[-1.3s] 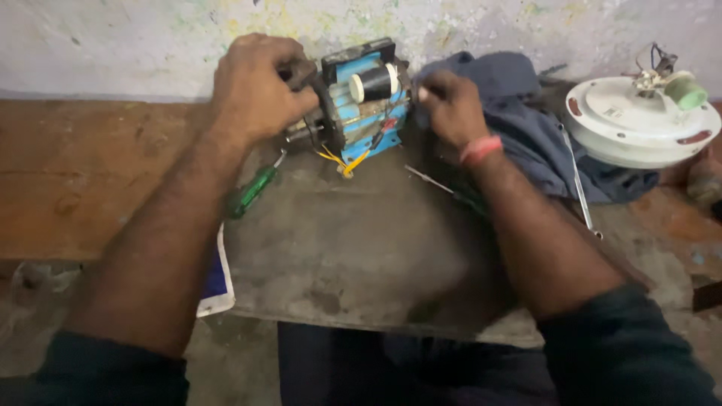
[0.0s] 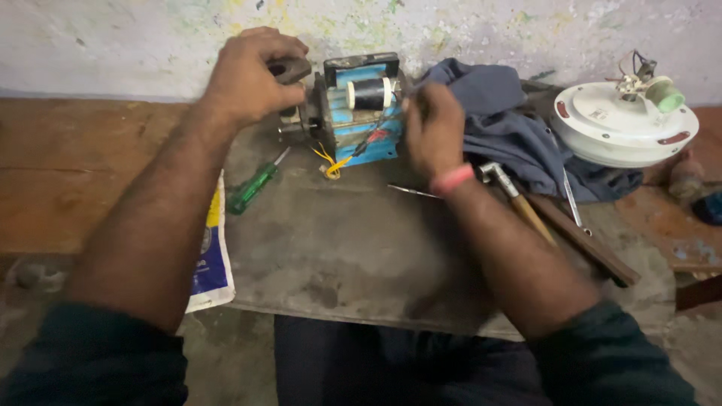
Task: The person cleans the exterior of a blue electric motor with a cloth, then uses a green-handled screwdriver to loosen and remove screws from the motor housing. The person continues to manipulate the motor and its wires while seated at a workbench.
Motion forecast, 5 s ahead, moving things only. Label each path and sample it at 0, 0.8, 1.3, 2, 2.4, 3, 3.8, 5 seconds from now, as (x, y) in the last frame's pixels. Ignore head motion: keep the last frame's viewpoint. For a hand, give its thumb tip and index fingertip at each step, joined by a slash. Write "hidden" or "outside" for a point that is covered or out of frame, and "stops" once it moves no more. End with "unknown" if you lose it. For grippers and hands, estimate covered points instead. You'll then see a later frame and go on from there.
dark blue-grey cloth: (508, 124) (508, 124) (508, 124) (508, 124) (487, 121) (513, 105) (482, 121) (482, 121)
left hand: (298, 90)/(300, 57) (309, 91)/(303, 73) (312, 90)/(309, 68) (311, 90)/(306, 66) (309, 89)/(304, 64) (313, 91)/(307, 63) (338, 92)/(319, 77) (328, 105)/(314, 74)
right hand: (412, 95)/(419, 97) (428, 110)/(434, 103) (411, 134)/(413, 131) (423, 158)/(429, 147) (541, 130)/(553, 130) (605, 5)/(586, 17) (402, 157)/(412, 120) (400, 152)/(402, 132)

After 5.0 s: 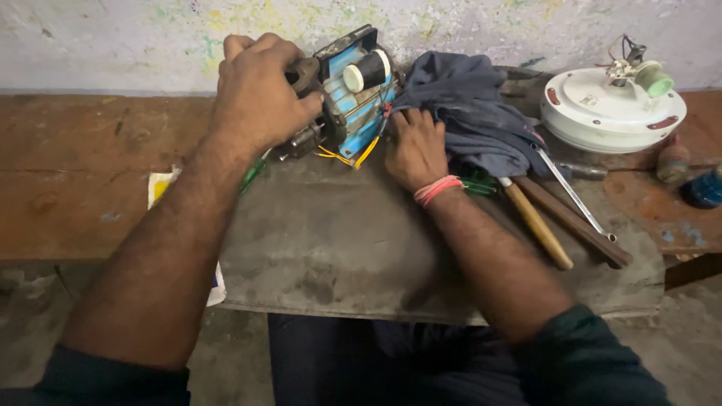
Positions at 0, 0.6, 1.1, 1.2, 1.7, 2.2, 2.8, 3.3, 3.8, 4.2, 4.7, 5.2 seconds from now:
dark blue-grey cloth: (468, 109) (460, 90) (481, 107) stops
green-handled screwdriver: (469, 184) (469, 184) (416, 153) (414, 142) (426, 147) (433, 147) (442, 139) (458, 126) (437, 143) (434, 145) (446, 150) (456, 155)
left hand: (315, 97)/(300, 65) (311, 98)/(301, 64) (309, 95)/(295, 60) (307, 95)/(293, 60) (306, 99)/(293, 66) (302, 102)/(286, 63) (299, 101)/(285, 65) (301, 98)/(286, 61) stops
right hand: (390, 144)/(392, 123) (488, 71)/(503, 69) (427, 168)/(420, 152) (421, 158)/(413, 143) (410, 148)/(404, 136) (407, 143)/(401, 126) (403, 133)/(402, 124) (408, 146)/(413, 145) (410, 145)/(405, 125) (409, 143)/(404, 126) (401, 125)/(404, 128) (402, 139)/(403, 137)

